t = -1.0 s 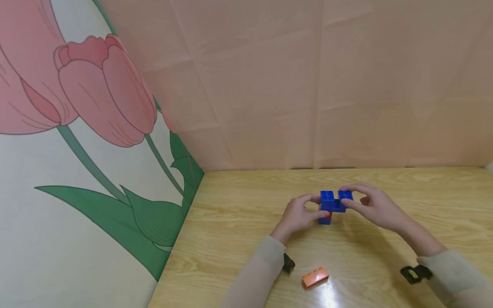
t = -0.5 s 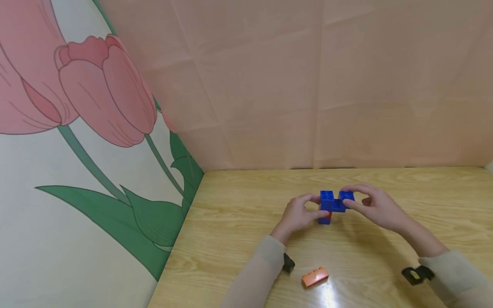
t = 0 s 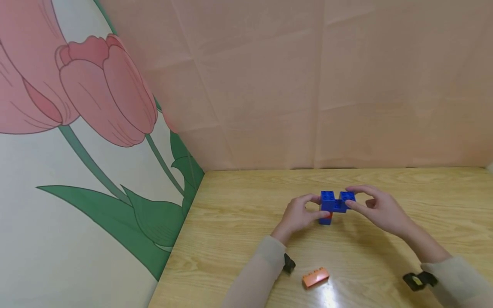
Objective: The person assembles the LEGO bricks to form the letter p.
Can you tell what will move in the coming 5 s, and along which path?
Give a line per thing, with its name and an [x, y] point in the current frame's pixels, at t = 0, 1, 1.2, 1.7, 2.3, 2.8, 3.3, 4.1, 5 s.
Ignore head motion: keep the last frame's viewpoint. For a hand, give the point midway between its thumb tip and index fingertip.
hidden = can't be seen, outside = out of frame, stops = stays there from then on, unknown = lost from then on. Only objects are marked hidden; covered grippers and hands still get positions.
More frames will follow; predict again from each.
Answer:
orange rectangular LEGO brick: [316, 277] [316, 277] [316, 277] [316, 277] [316, 279] [320, 275] [326, 260] [331, 218] [338, 192]
right hand: [356, 197] [349, 233] [338, 244] [328, 274] [329, 279] [333, 276] [338, 262] [346, 220] [351, 196]

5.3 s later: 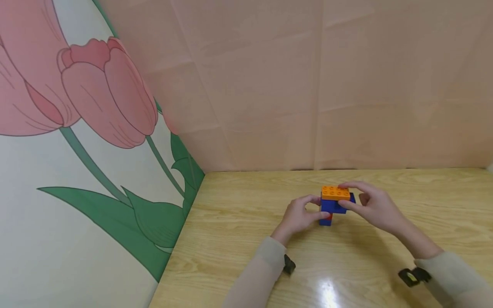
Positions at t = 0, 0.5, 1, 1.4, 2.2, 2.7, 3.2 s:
right hand: [349, 195] [347, 192] [347, 193] [346, 194] [352, 193] [358, 200] [359, 201]

